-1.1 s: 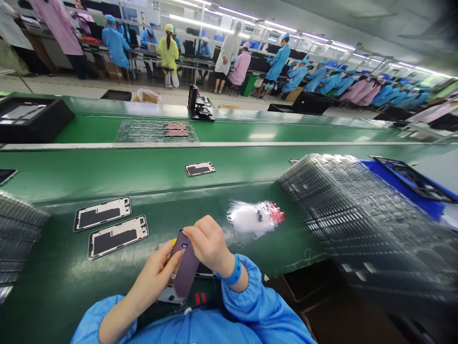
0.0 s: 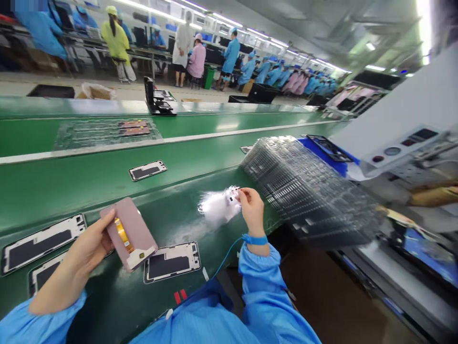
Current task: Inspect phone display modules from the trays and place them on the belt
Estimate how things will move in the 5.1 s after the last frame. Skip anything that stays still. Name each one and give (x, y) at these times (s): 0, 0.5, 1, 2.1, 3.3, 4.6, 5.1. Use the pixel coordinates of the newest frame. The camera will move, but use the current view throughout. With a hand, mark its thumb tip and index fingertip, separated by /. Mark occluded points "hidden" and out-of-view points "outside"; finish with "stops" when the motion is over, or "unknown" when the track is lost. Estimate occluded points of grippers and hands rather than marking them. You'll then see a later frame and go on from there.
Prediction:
phone display module with yellow tab: (130, 234) (171, 214) (187, 204) (135, 251) (119, 268) (119, 254) (106, 246)
black and silver phone frame: (148, 171) (148, 171) hidden (102, 272) (72, 279) (99, 265) (88, 261)
left hand: (121, 215)/(125, 211) (163, 196)/(168, 203) unknown
right hand: (240, 192)/(239, 193) (212, 198)/(194, 213) (202, 191)/(181, 196) (161, 284)/(150, 236) (147, 294)/(141, 248) (144, 278)/(144, 236) (159, 249)/(149, 256)

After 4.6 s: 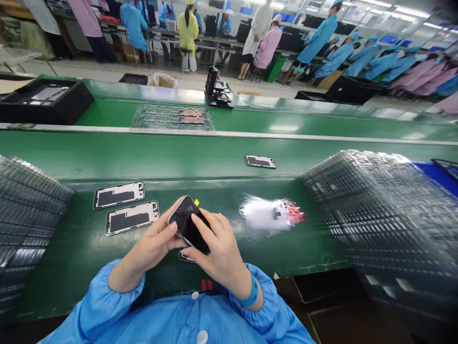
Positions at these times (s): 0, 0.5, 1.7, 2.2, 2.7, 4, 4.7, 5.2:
phone display module with yellow tab: (191, 226) (178, 213) (174, 178) (40, 159) stops
phone display module with yellow tab: hidden hidden hidden hidden (113, 198) (189, 244) (179, 216) (175, 198)
black and silver phone frame: (180, 229) (169, 220) hidden hidden hidden hidden hidden hidden
clear protective film: hidden hidden hidden hidden hidden hidden (204, 240) (270, 208)
left hand: (175, 222)/(183, 200) (159, 194)/(176, 200) unknown
right hand: (186, 250)/(192, 215) (203, 231)/(190, 233) (193, 166)/(194, 166) (197, 193)/(196, 179) (188, 210)/(178, 199) (198, 207)/(192, 211) (226, 263)/(213, 266) (292, 201)/(291, 199)

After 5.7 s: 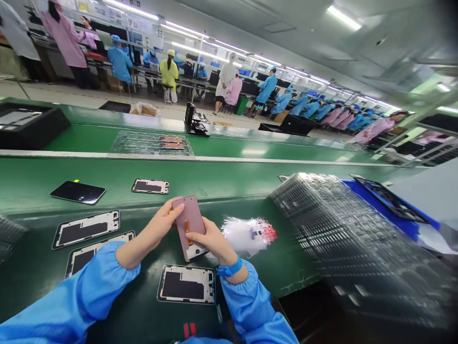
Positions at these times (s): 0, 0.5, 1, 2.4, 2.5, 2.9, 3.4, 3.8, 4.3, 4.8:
phone display module with yellow tab: (191, 227) (189, 227) (201, 223) (175, 267) (170, 270) (165, 274) stops
black and silver phone frame: (150, 186) (150, 186) (131, 189) (154, 281) (147, 273) (141, 274) (140, 275) (141, 276) (145, 277) (146, 277)
left hand: (184, 206)/(185, 202) (185, 213)/(184, 218) (127, 197)/(124, 178) (152, 292)/(158, 237) (157, 291)/(159, 235) (160, 294)/(160, 235) (161, 293)/(161, 236) (164, 290)/(162, 236) (161, 308)/(160, 242) (159, 309)/(157, 241)
right hand: (185, 234)/(187, 223) (187, 236)/(189, 224) (211, 215)/(197, 215) (172, 299)/(172, 246) (167, 306)/(168, 251) (164, 307)/(165, 255) (163, 309)/(165, 255) (161, 313)/(166, 255) (160, 317)/(164, 262) (159, 318)/(163, 260)

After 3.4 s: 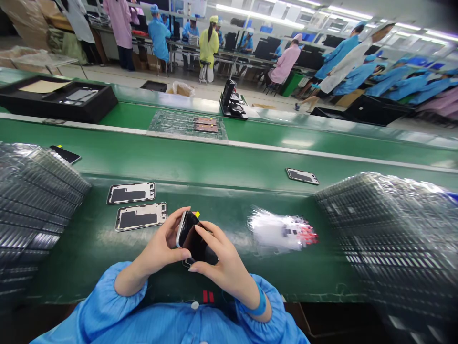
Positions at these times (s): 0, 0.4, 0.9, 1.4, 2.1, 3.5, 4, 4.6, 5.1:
phone display module with yellow tab: (198, 241) (199, 240) (201, 240) (203, 240) (189, 214) (99, 158) stops
phone display module with yellow tab: hidden hidden hidden hidden hidden hidden hidden (165, 209) (193, 236)
black and silver phone frame: (182, 234) (183, 235) (184, 239) (184, 238) (177, 221) hidden hidden hidden hidden
left hand: (191, 256)/(191, 208) (193, 254)/(192, 209) (190, 268)/(191, 213) (188, 268)/(189, 211) (168, 199)/(183, 208) (13, 120)/outside unknown
right hand: (189, 269)/(194, 226) (188, 271)/(196, 226) (187, 274)/(195, 231) (187, 275)/(194, 229) (208, 234)/(197, 225) unknown

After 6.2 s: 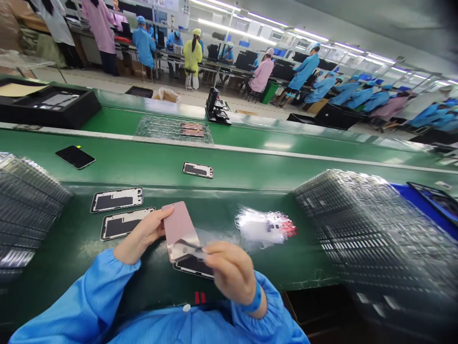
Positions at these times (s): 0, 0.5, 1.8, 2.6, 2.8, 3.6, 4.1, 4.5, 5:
phone display module with yellow tab: (180, 232) (180, 228) (212, 218) (192, 239) (189, 240) (191, 238) (181, 243) stops
black and silver phone frame: (117, 200) (117, 200) (115, 199) (165, 246) (169, 248) (174, 244) (165, 239) stops
clear protective film: (195, 248) (267, 227) hidden hidden hidden hidden hidden hidden hidden
left hand: (178, 209)/(178, 214) (170, 208)/(174, 212) (105, 195)/(91, 174) (150, 249)/(162, 208) (161, 254)/(167, 210) (167, 249)/(170, 210) stops
right hand: (214, 262)/(203, 262) (281, 224)/(283, 226) (226, 213)/(197, 212) (191, 265)/(185, 228) (183, 269)/(182, 228) (184, 267)/(186, 225) (179, 276)/(179, 232) unknown

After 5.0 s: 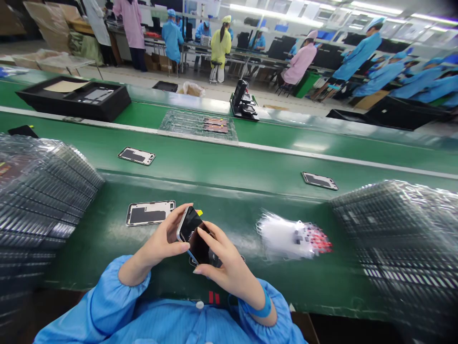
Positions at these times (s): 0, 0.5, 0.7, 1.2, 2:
phone display module with yellow tab: (199, 238) (197, 241) (195, 244) (194, 242) (191, 214)
black and silver phone frame: (183, 232) (177, 237) (176, 237) (174, 234) (179, 218)
left hand: (189, 247)/(193, 205) (184, 262)/(191, 209) (183, 266)/(190, 211) (179, 264)/(189, 209) (172, 186)/(190, 193)
right hand: (195, 272)/(197, 229) (193, 275)/(198, 233) (194, 276)/(197, 235) (197, 270)/(196, 234) (212, 236)/(197, 234)

